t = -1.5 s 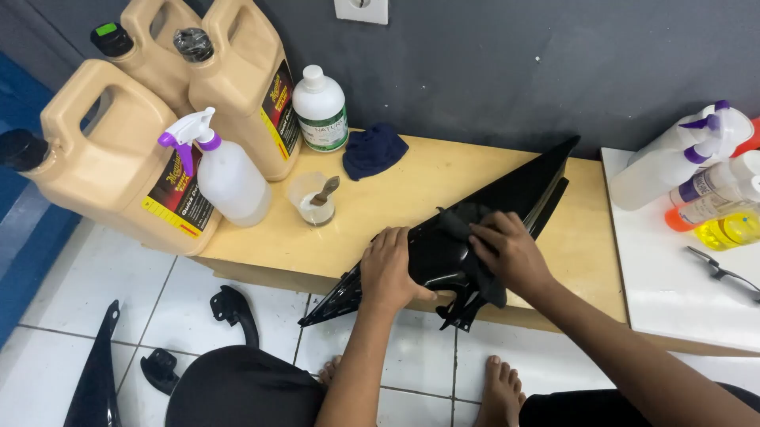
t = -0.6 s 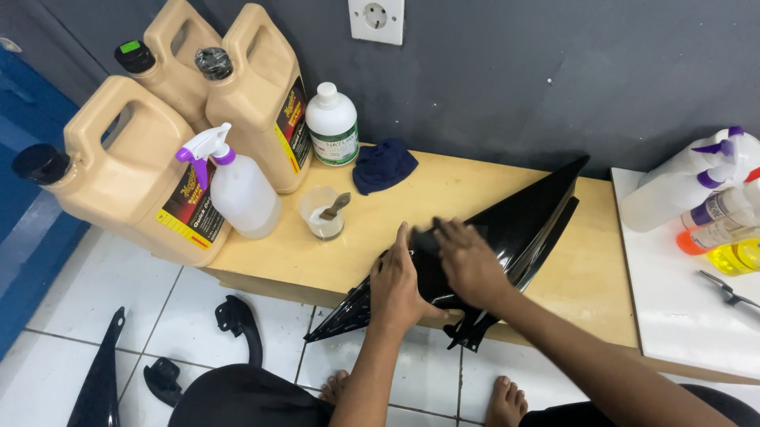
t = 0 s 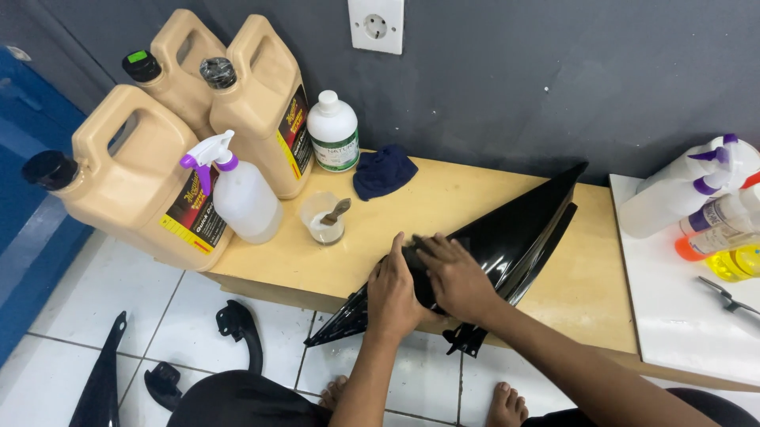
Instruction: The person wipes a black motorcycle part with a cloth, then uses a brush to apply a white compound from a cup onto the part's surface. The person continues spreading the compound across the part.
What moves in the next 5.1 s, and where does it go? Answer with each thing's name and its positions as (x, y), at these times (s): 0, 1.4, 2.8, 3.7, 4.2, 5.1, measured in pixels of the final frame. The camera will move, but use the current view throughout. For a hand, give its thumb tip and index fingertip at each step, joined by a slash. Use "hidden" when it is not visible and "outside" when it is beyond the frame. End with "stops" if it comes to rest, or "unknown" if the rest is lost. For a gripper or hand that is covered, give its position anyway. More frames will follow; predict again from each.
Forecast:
black wiping cloth: (430, 263) (418, 273) (412, 278) (435, 281) (389, 304) (425, 283)
left hand: (449, 316)/(402, 233) (391, 332)/(370, 287) (400, 331)/(357, 265) (394, 332)/(356, 265) (392, 329)/(357, 268) (394, 331)/(361, 269)
right hand: (426, 274)/(415, 254) (411, 274)/(411, 249) (406, 286)/(407, 251) (434, 279)/(429, 246) (397, 324)/(386, 286) (419, 275)/(426, 244)

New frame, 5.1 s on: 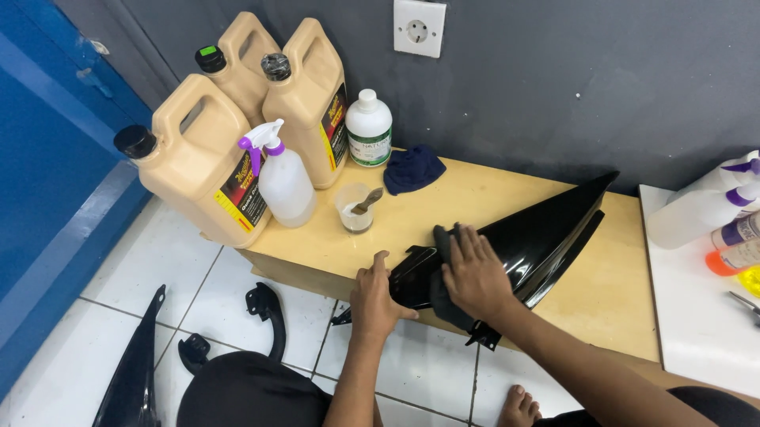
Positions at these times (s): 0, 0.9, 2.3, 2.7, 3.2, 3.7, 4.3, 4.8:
black wiping cloth: (446, 275) (412, 286) (430, 273) (454, 272) (571, 264) (574, 269) stops
left hand: (414, 317)/(386, 257) (401, 309)/(394, 262) (423, 312)/(378, 234) (414, 314)/(384, 244) (410, 315)/(401, 265) (416, 312)/(407, 267) (428, 308)/(414, 256) (333, 295)/(318, 308)
right hand: (441, 267)/(449, 239) (411, 287)/(401, 261) (433, 280)/(424, 251) (459, 264)/(452, 240) (590, 225)/(592, 256) (587, 222)/(581, 253) (593, 227)/(595, 260) (591, 225)/(601, 263)

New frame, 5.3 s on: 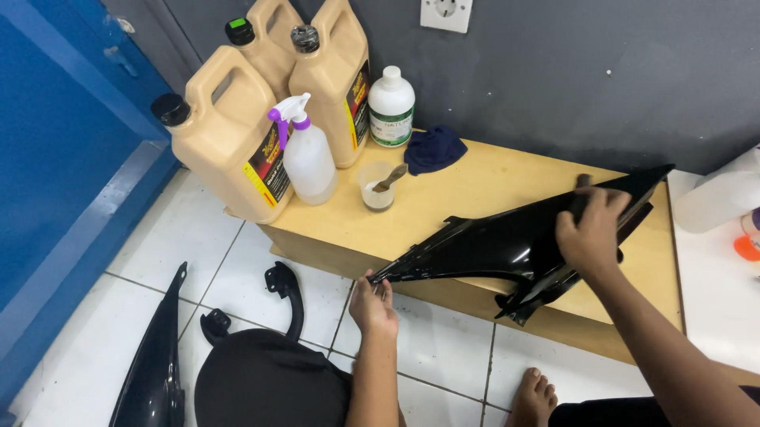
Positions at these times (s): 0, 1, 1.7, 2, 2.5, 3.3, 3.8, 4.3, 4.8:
black wiping cloth: (579, 202) (401, 243) (372, 250) (366, 251) (363, 249) (410, 249) (418, 245) (376, 251) (435, 241)
right hand: (568, 215)/(579, 193) (407, 269)/(394, 261) (384, 272)/(384, 276) (376, 282)/(368, 284) (369, 278)/(366, 281) (429, 265)/(422, 273) (435, 280)/(429, 278) (384, 284)/(380, 284) (438, 272)/(447, 277)

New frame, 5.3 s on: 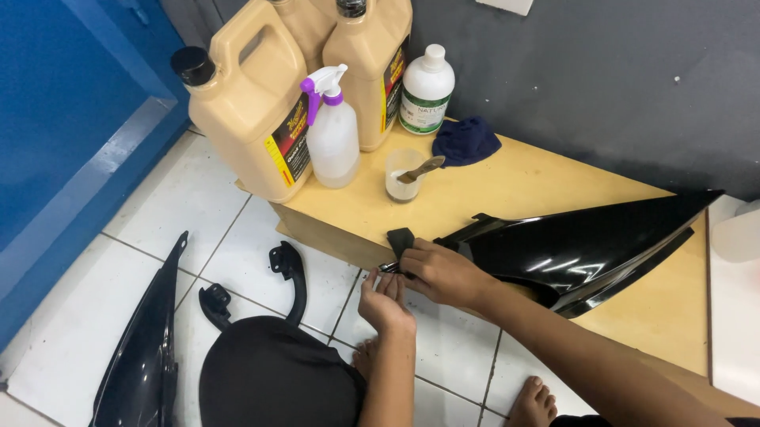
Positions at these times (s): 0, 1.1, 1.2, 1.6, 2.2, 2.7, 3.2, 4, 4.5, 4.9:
glossy black motorcycle fairing: (549, 249) (549, 246) (549, 243) (537, 247) (547, 253) (546, 256) (549, 259) (565, 260) (570, 256) (549, 246)
black wiping cloth: (403, 244) (423, 236) (446, 219) (543, 250) (663, 311) (645, 275) (692, 292) outside hidden hidden
left hand: (367, 276)/(373, 272) (387, 265)/(372, 268) (385, 266)/(369, 270) (383, 270)/(370, 267) (376, 267)/(363, 262) (451, 294)/(459, 222) (449, 284)/(460, 233) (423, 274)/(428, 275) (444, 257)/(440, 244) (447, 244)/(440, 234)
right hand: (402, 278)/(409, 277) (419, 258)/(414, 243) (441, 234)/(438, 220) (541, 253)/(550, 260) (613, 291)/(602, 229) (615, 275)/(588, 235) (646, 265)/(603, 228) (671, 276)/(678, 270) (663, 250)/(690, 254) (655, 238)/(664, 237)

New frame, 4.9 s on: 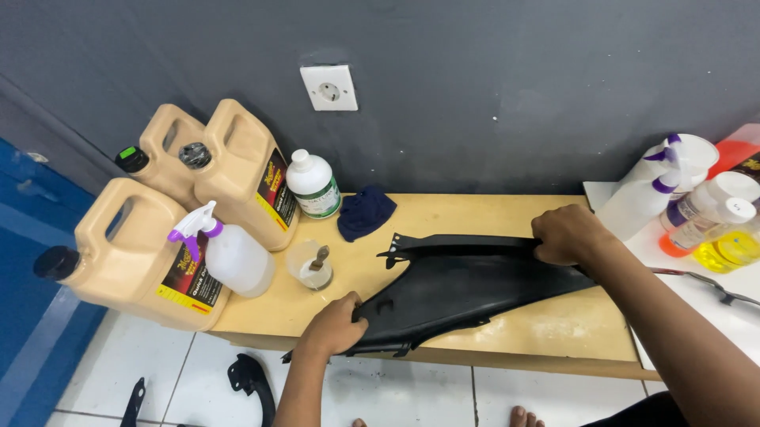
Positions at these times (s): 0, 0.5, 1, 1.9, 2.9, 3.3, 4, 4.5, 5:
glossy black motorcycle fairing: (457, 287) (452, 284) (451, 284) (439, 278) (486, 265) (486, 272) (472, 269) (457, 280) (441, 284)
black wiping cloth: hidden hidden hidden hidden (672, 295) (663, 284) (649, 283) (660, 271) (660, 271)
left hand: (363, 320)/(360, 309) (379, 359)/(365, 300) (372, 349)/(356, 299) (339, 337)/(323, 291) (705, 297)/(677, 268) (680, 294)/(680, 304) (597, 282)/(584, 254) (481, 287)/(473, 275) (328, 290)/(273, 261)
right hand: (545, 248)/(553, 244) (537, 249)/(542, 244) (535, 254)/(539, 246) (511, 249)/(522, 235) (658, 252)/(671, 267) (656, 240)/(670, 252) (633, 247)/(642, 240) (507, 274)/(497, 257) (344, 273)/(354, 241)

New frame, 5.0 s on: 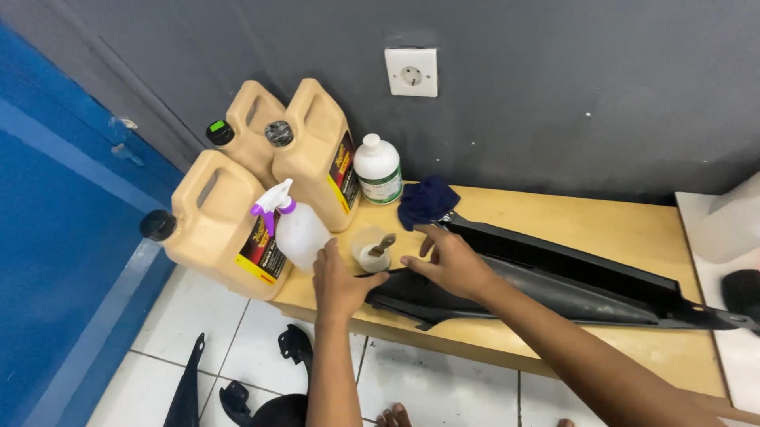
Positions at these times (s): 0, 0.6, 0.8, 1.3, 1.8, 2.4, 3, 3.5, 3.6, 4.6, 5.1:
small clear plastic cup: (372, 250) (374, 244) (384, 237) (497, 260) (516, 284) (520, 288) (504, 279) stops
small wooden-handled brush: (382, 244) (382, 240) (389, 233) (511, 244) (542, 270) (553, 273) (537, 275) (534, 268) stops
left hand: (388, 275)/(335, 241) (388, 257)/(362, 231) (403, 247)/(374, 228) (519, 285)/(497, 241) (545, 311)/(521, 267) (545, 319)/(522, 268) (539, 303)/(502, 259) (527, 303)/(495, 254) (529, 305)/(497, 256) (527, 298)/(489, 253) (528, 305)/(494, 256)
right hand: (407, 261)/(417, 229) (378, 236)/(377, 234) (383, 226)/(383, 231) (502, 240)/(496, 244) (534, 274)/(520, 265) (564, 259)/(549, 276) (575, 287)/(530, 277) (552, 261)/(538, 266) (555, 258)/(539, 267) (553, 286)/(524, 272) (551, 260)/(531, 267)

